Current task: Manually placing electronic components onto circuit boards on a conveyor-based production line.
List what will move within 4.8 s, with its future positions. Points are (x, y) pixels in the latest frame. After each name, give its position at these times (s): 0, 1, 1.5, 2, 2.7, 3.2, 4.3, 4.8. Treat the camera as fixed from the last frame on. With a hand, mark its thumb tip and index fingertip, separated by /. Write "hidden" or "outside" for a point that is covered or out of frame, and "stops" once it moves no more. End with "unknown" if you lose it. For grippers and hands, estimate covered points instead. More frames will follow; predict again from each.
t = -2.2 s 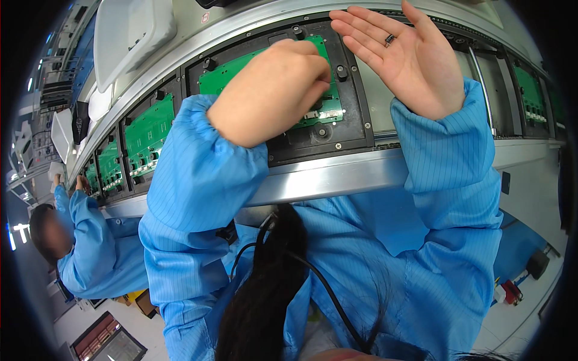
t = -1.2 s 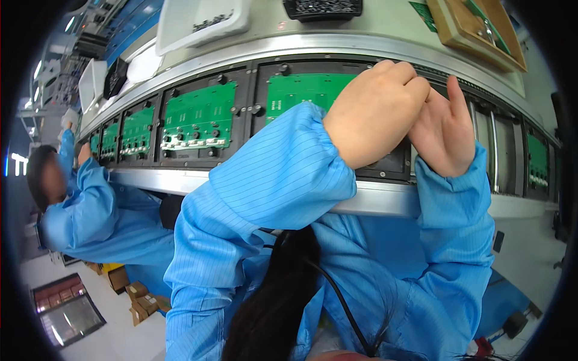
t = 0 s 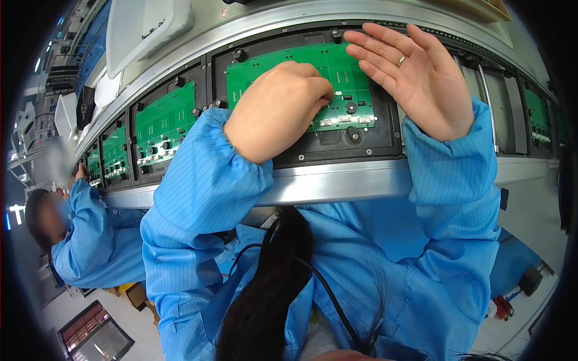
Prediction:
left hand: (314, 101)/(321, 96) (323, 103)/(318, 103) (302, 95)/(309, 88) (302, 100)/(308, 97) (260, 93)/(261, 88) (274, 104)/(278, 100) (234, 114)/(237, 109) outside
right hand: (412, 22)/(351, 18) (405, 27)/(361, 27) (377, 35)/(347, 39) (336, 103)/(336, 103) (345, 105)/(345, 104) (383, 63)/(378, 57) (359, 45)/(356, 41) (366, 39)/(360, 34)

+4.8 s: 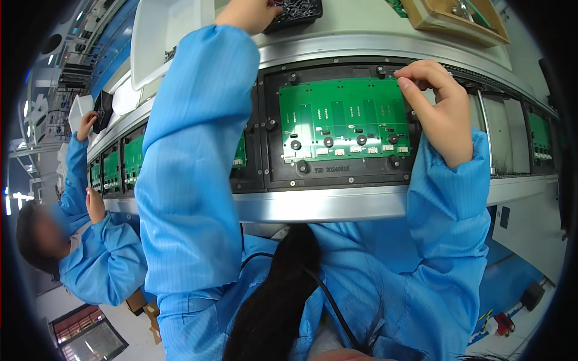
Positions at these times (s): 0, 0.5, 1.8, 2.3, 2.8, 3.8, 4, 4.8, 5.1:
handful of black capacitors: hidden hidden (433, 99) (425, 95) (424, 96) (423, 101) (422, 101) (422, 103) (417, 96)
left hand: (270, 18)/(269, 12) (290, 6)/(290, 4) (356, 121)/(366, 110) (341, 130)/(351, 121) (352, 133)/(363, 126) (361, 139)/(372, 132) (368, 139)/(376, 134) (368, 133)/(362, 127) (398, 107)/(400, 100)
right hand: (403, 85)/(399, 81) (413, 68)/(398, 67) (436, 64)/(404, 63) (429, 62)/(403, 64) (430, 65)/(403, 66) unknown

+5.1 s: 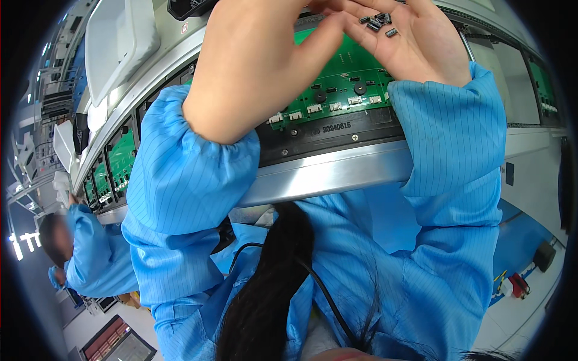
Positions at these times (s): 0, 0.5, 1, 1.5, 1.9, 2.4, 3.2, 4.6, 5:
green circuit board in black carrier: (332, 74) (332, 74) (332, 74) (332, 74) (332, 74) (332, 74) (332, 74) (332, 74) (384, 60)
handful of black capacitors: (377, 23) (388, 17) (393, 15) (402, 15) (409, 16) hidden hidden (391, 8) hidden
left hand: (340, 36)/(341, 26) (362, 40)/(367, 31) (299, 82)/(299, 78) (312, 79)/(311, 77) (322, 78)/(320, 75) (333, 80)/(332, 75) (335, 65)/(337, 61) (246, 44)/(259, 33) (186, 150)/(189, 134)

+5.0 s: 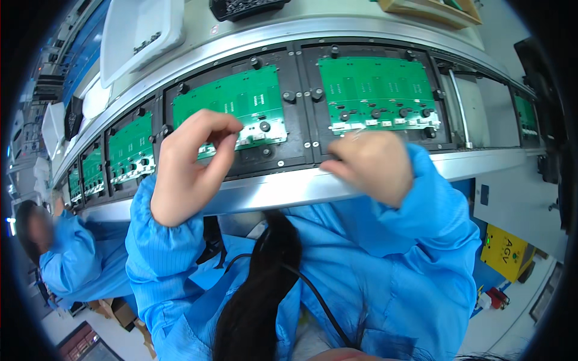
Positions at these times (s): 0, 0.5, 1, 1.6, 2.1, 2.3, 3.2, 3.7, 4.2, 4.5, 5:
green circuit board in black carrier: (379, 94) (452, 100) (491, 107) (499, 110) stops
left hand: (231, 140)/(240, 126) (218, 157)/(223, 143) (204, 152)/(205, 143) (191, 159)/(192, 148) (236, 134)/(240, 125) (252, 125)/(255, 117) (276, 126)/(281, 120) (276, 124)/(280, 117) (277, 125)/(281, 119) (284, 127)/(283, 124) (284, 128)/(290, 122)
right hand: (331, 156)/(339, 141) (430, 152)/(435, 140) (485, 145)/(488, 137) (491, 145)/(493, 137) (425, 87)/(421, 74) (320, 46)/(313, 41) (342, 43)/(338, 50) (342, 46)/(338, 52) (343, 47)/(339, 54) (342, 46)/(337, 53) (339, 46)/(334, 52)

